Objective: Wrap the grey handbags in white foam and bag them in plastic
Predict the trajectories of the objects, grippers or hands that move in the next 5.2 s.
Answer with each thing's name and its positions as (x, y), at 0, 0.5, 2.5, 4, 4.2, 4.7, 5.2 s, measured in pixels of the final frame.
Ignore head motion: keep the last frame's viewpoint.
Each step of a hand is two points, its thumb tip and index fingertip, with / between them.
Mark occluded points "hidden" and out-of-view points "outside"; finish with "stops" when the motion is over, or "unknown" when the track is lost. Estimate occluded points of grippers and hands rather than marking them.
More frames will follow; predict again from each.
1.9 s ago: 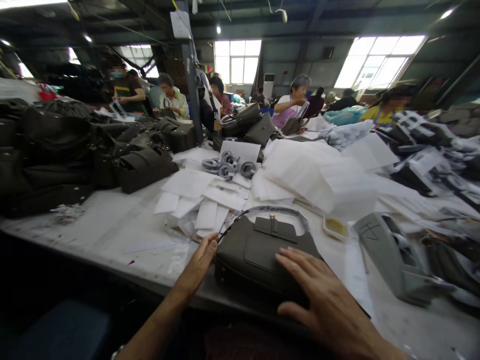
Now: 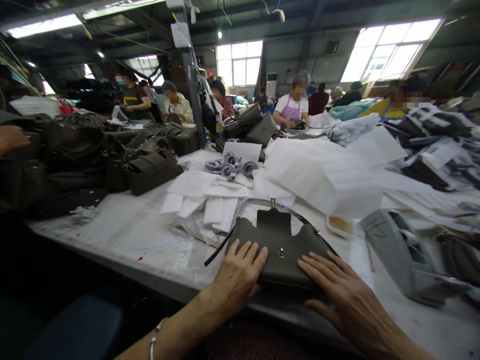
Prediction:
thin white foam sheet: (191, 184) (191, 184) (203, 174) (279, 247) (273, 243) (274, 249) (276, 250)
left hand: (260, 285)/(267, 251) (264, 287)/(276, 265) (199, 172)/(195, 168) (274, 281)/(286, 267) (276, 280)/(288, 267) (278, 295)/(283, 270) (279, 269)/(275, 257)
right hand: (311, 292)/(297, 265) (314, 283)/(289, 262) (273, 270)/(269, 242) (326, 294)/(316, 271) (300, 274)/(291, 270) (287, 246)/(285, 248) (283, 255)/(280, 256)

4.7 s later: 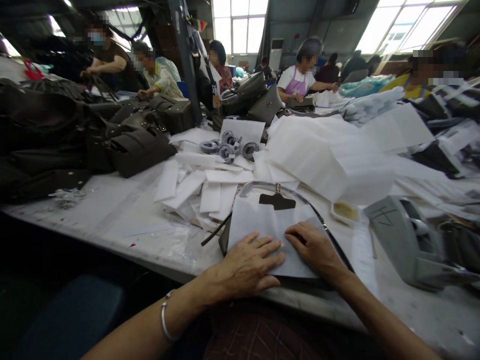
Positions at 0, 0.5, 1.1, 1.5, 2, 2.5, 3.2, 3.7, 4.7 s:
left hand: (279, 284)/(285, 259) (280, 258)/(276, 246) (280, 257)/(276, 239) (283, 262)/(285, 251) (276, 256)/(272, 254) (273, 254)/(273, 255) (270, 241)/(274, 244) (278, 256)/(276, 232) (278, 228)/(278, 228)
right hand: (289, 234)/(286, 236) (285, 244)/(282, 244) (285, 240)/(283, 243) (285, 240)/(282, 243) (280, 245)/(279, 249) (277, 246)/(277, 249) (275, 245)/(276, 246) (284, 240)/(283, 226) (279, 229)/(274, 225)

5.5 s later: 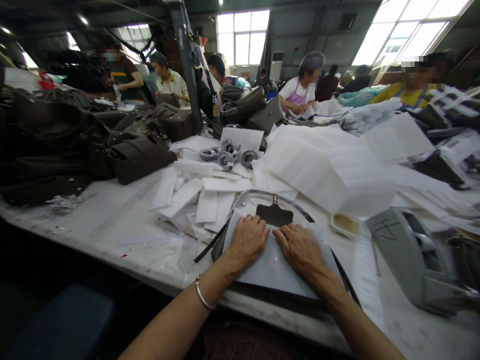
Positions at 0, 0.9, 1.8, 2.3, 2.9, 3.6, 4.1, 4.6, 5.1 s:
grey handbag: (275, 259) (276, 258) (277, 262) (277, 260) (277, 262) (278, 263) (277, 265) (275, 265) (274, 270)
left hand: (268, 229)/(263, 231) (267, 224)/(261, 229) (247, 220)/(257, 217) (267, 239)/(275, 250) (269, 254)/(279, 266) (281, 293)/(286, 263) (280, 302)/(285, 273) (274, 300)/(280, 279) (275, 304)/(275, 282)
right hand: (276, 232)/(279, 239) (279, 225)/(286, 214) (287, 226)/(286, 238) (278, 237)/(282, 243) (278, 237)/(282, 244) (276, 237)/(279, 242) (276, 239)/(278, 243) (274, 267)/(270, 264) (273, 264)/(274, 269)

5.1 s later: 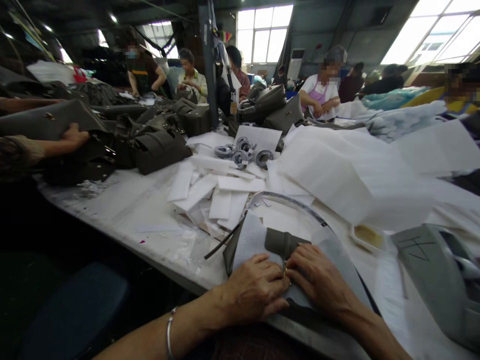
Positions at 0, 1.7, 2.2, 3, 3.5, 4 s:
grey handbag: (289, 275) (275, 238) stops
left hand: (288, 309)/(289, 287) (253, 252)/(263, 240) (252, 259)/(253, 238) (228, 193)/(228, 180) (208, 188)/(211, 177) (222, 204)/(225, 189)

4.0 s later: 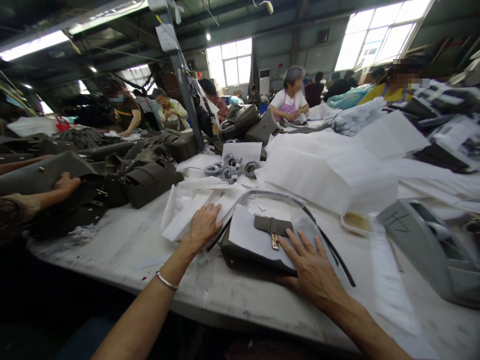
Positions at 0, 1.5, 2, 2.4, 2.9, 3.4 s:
folded white foam strip: (223, 205) (280, 238) (273, 241) (271, 241) stops
left hand: (219, 221)/(220, 206) (246, 235)/(259, 239) (254, 257)/(263, 242) (247, 245)/(262, 239) (272, 270)/(277, 247) (274, 269)/(278, 246)
right hand: (281, 272)/(278, 239) (298, 255)/(300, 236) (294, 255)/(289, 240) (292, 255)/(283, 243) (281, 269)/(276, 242) (280, 266)/(275, 248)

